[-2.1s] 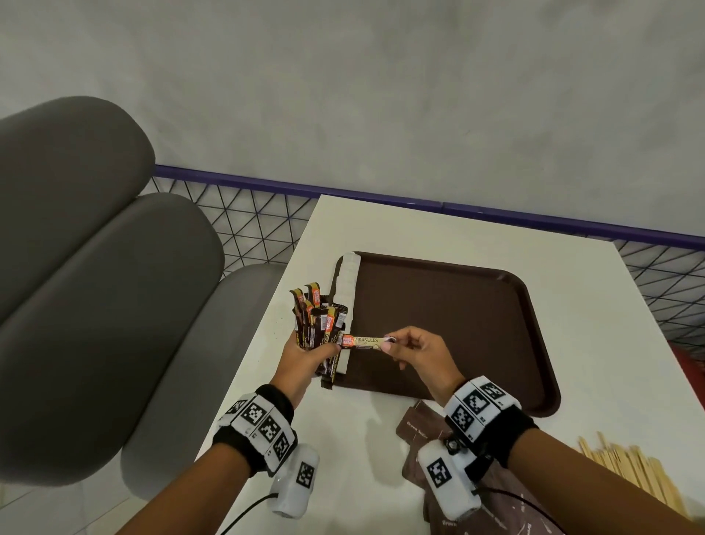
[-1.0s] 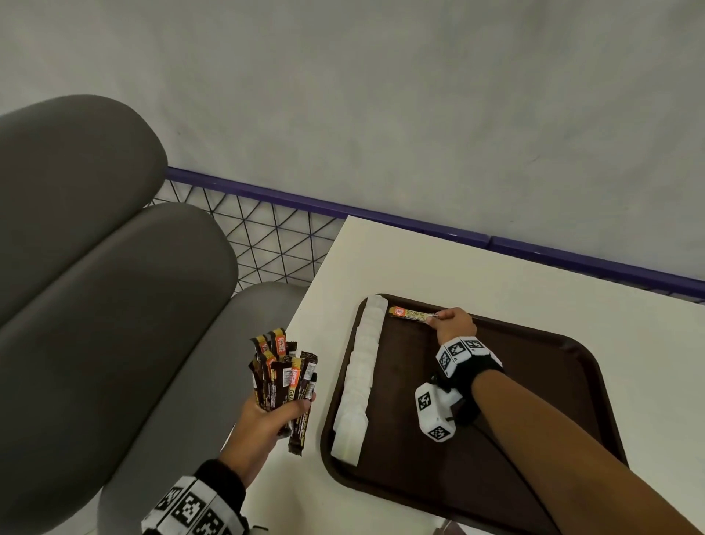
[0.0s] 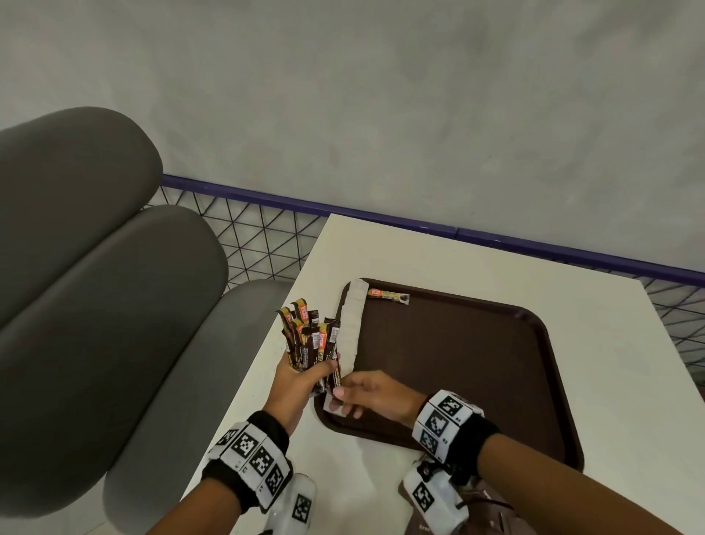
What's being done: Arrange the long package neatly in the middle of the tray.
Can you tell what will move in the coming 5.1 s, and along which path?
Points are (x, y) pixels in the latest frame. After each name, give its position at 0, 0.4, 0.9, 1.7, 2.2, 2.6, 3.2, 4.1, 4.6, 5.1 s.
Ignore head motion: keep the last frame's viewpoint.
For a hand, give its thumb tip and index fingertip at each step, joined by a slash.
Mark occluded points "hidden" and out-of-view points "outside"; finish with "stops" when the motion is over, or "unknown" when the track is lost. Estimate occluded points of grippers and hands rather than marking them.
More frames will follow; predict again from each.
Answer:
bunch of brown and yellow stick sachets: (310, 340) (290, 335) (298, 330) (280, 328) (287, 329) (298, 331) (312, 336) (302, 323) (302, 321) (290, 328)
yellow and brown stick sachet: (335, 373) (358, 355) (352, 351) (387, 308) stops
yellow and brown stick sachet: hidden hidden hidden hidden hidden hidden (337, 340) (361, 343) (356, 341) (391, 315)
left hand: (336, 367)/(331, 347) (322, 357)/(315, 336) (330, 350)/(321, 339) (314, 346)/(302, 328) (314, 348)/(304, 330) (324, 352)/(319, 334) (338, 360)/(337, 336) (330, 343)/(325, 330) (335, 341)/(325, 331) (321, 346)/(310, 330)
right hand: (333, 388)/(331, 397) (362, 380)/(378, 365) (370, 362)/(374, 356) (404, 306)/(404, 309) (402, 304)/(405, 309) (393, 304)/(394, 303) (337, 340)/(330, 337) (360, 353)/(367, 341) (381, 341)/(377, 340) (410, 317)/(411, 320)

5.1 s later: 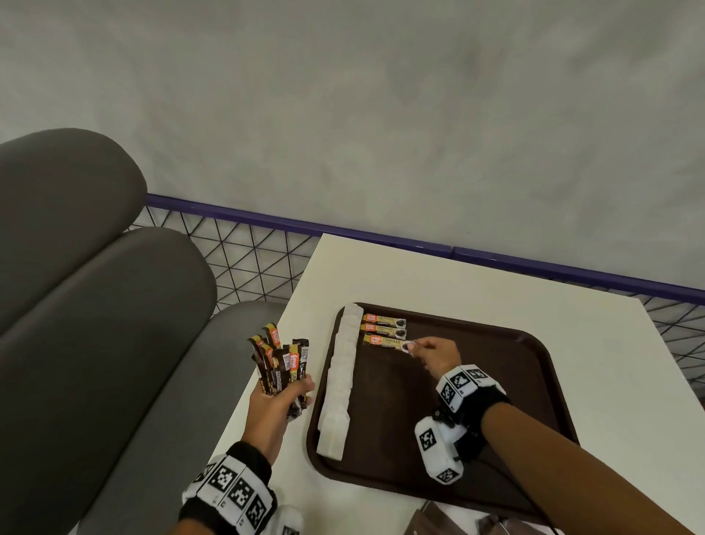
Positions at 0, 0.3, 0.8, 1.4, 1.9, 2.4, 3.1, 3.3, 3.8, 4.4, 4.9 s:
bunch of brown and yellow stick sachets: (280, 364) (274, 365) (284, 366) (310, 373) (281, 371) (283, 363) (290, 364) (281, 370) (275, 372) (292, 372) (306, 374)
yellow and brown stick sachet: hidden hidden hidden (332, 375) (350, 364) (345, 388) (358, 376) (384, 357) stops
left hand: (314, 383)/(302, 365) (305, 383)/(293, 365) (311, 388)/(302, 366) (337, 396)/(334, 371) (316, 391)/(311, 384) (318, 375)/(317, 370) (323, 379)/(316, 370) (314, 385)/(309, 380) (306, 387)/(300, 376) (318, 390)/(315, 374) (335, 396)/(334, 378)
right hand: (407, 345)/(409, 349) (403, 346)/(407, 348) (403, 344)/(409, 345) (329, 380)/(321, 392) (340, 358)/(346, 362) (335, 396)/(350, 381) (385, 376)/(384, 376) (409, 359)/(408, 360) (403, 353)/(404, 356) (386, 351)/(390, 345) (327, 382)/(333, 383)

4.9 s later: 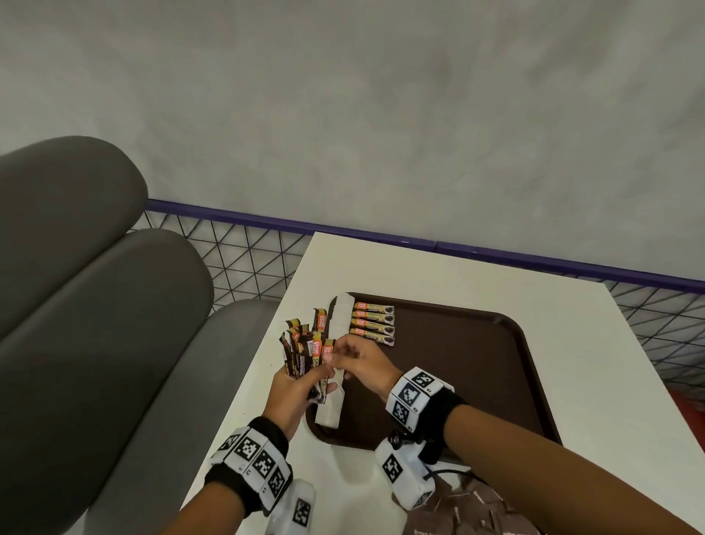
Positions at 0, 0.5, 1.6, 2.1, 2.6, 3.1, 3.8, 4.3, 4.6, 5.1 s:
bunch of brown and yellow stick sachets: (304, 349) (294, 342) (280, 349) (282, 354) (289, 355) (302, 357) (289, 346) (286, 352) (279, 355) (286, 360)
yellow and brown stick sachet: (328, 359) (348, 355) (385, 338) (371, 342) stops
yellow and brown stick sachet: hidden hidden hidden hidden hidden (327, 322) (334, 362) (354, 358) (375, 357) (371, 356)
left hand: (331, 366)/(329, 352) (321, 358)/(316, 349) (308, 362)/(296, 346) (310, 370)/(301, 354) (313, 370)/(307, 359) (325, 375)/(324, 366) (317, 356)/(311, 347) (314, 364)/(308, 356) (306, 369)/(298, 360) (312, 375)/(307, 363)
right hand: (323, 354)/(328, 354) (339, 348)/(334, 350) (399, 345)/(395, 344) (386, 351)/(395, 348) (388, 344)/(392, 335) (326, 327)/(325, 330) (332, 356)/(326, 356) (377, 364)/(376, 370) (396, 362)/(395, 368) (386, 354)/(393, 364)

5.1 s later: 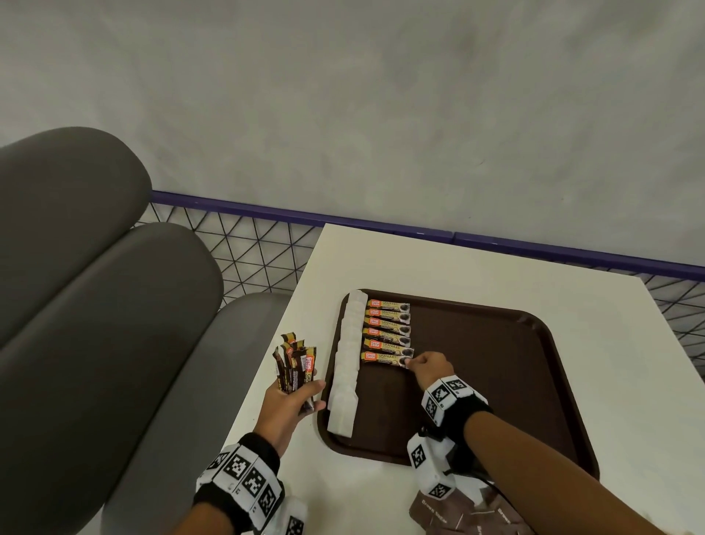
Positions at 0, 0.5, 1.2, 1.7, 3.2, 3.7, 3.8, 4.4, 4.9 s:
yellow and brown stick sachet: hidden hidden hidden (353, 359) (385, 369) stops
yellow and brown stick sachet: hidden hidden hidden hidden (311, 364) (321, 364) (322, 364) (362, 379) (362, 389)
left hand: (323, 383)/(318, 369) (326, 382)/(320, 370) (328, 384)/(329, 373) (339, 390)/(342, 377) (320, 383)/(316, 371) (325, 383)/(318, 366) (329, 383)/(322, 364) (336, 381)/(332, 371) (339, 378)/(335, 369)
right hand: (402, 357)/(410, 368) (408, 356)/(420, 369) (372, 364)/(364, 349) (357, 354)/(359, 357) (409, 368)/(417, 363) (401, 359)/(413, 357) (386, 358)/(392, 359) (361, 373)/(364, 373) (376, 394)/(375, 390)

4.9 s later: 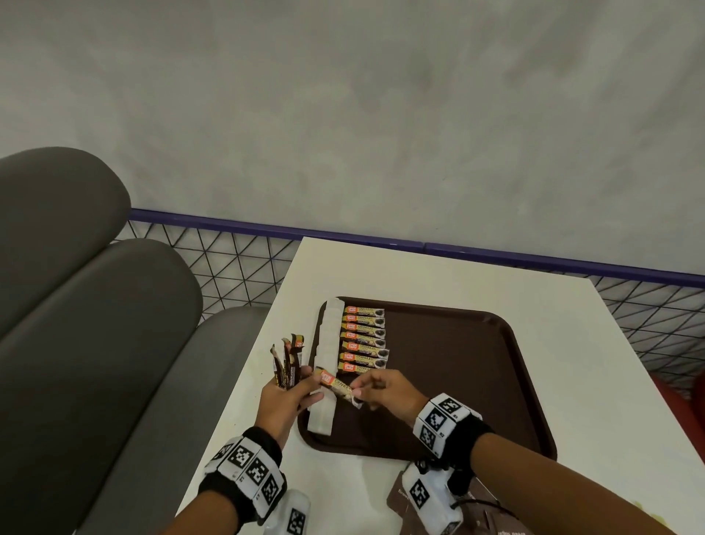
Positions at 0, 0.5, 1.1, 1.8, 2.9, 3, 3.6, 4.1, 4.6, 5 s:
bunch of brown and yellow stick sachets: (287, 363) (270, 366) (277, 374) (298, 375) (288, 363) (291, 364) (269, 376) (276, 378) (289, 373) (300, 374)
yellow and brown stick sachet: (339, 387) (365, 380) (360, 382) hidden hidden hidden (360, 382) stops
yellow and brown stick sachet: hidden (284, 358) (295, 368) (319, 364) (344, 378) (348, 378) (363, 395) stops
yellow and brown stick sachet: hidden hidden hidden hidden hidden hidden hidden hidden (302, 375) (324, 381)
left hand: (317, 378)/(313, 369) (292, 378)/(290, 360) (296, 383)/(293, 371) (322, 389)/(320, 377) (322, 370)/(319, 366) (325, 370)/(322, 364) (300, 377)/(296, 378) (297, 380)/(290, 387) (306, 372)/(305, 364) (323, 378)/(326, 370)
right hand: (352, 391)/(351, 387) (383, 377)/(381, 377) (375, 378)/(372, 376) (326, 362)/(327, 366) (360, 379)/(355, 374) (367, 382)/(362, 376) (382, 392)/(382, 389) (384, 390)/(385, 385) (362, 374)/(362, 375) (330, 392)/(324, 395)

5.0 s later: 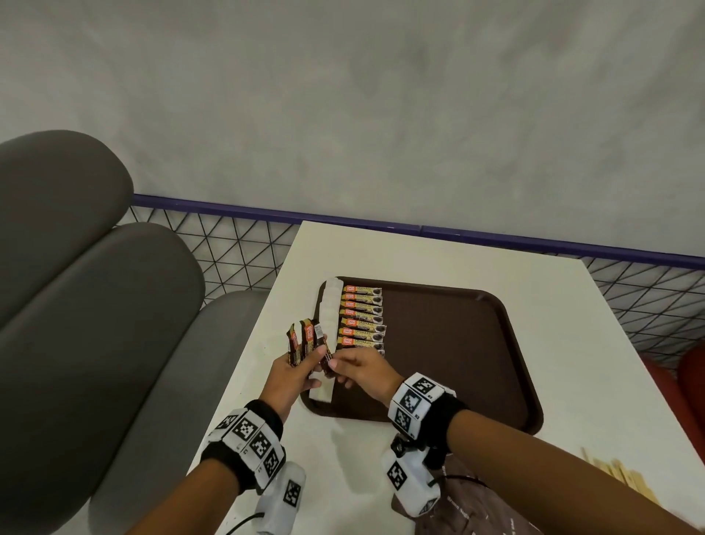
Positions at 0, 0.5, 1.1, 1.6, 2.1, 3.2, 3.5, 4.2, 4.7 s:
bunch of brown and yellow stick sachets: (302, 343) (296, 333) (290, 344) (279, 351) (285, 352) (293, 344) (276, 349) (282, 353) (297, 354)
yellow and brown stick sachet: (324, 349) (345, 348) (359, 358) (361, 378) stops
yellow and brown stick sachet: hidden hidden hidden (286, 354) (290, 354) (344, 356) (357, 368) (361, 389) (359, 388)
left hand: (323, 346)/(326, 340) (314, 332)/(318, 342) (309, 343)/(310, 349) (294, 348)/(298, 348) (296, 349)/(297, 343) (322, 345)/(322, 346) (298, 340)/(283, 342) (283, 353)/(279, 353) (296, 356)/(296, 354)
right hand: (330, 360)/(324, 363) (355, 361)/(362, 346) (378, 359)/(380, 356) (377, 378)/(381, 374) (377, 372)/(382, 370) (359, 357)/(358, 353) (380, 363)/(377, 363) (381, 385)/(382, 382) (380, 383)/(387, 380)

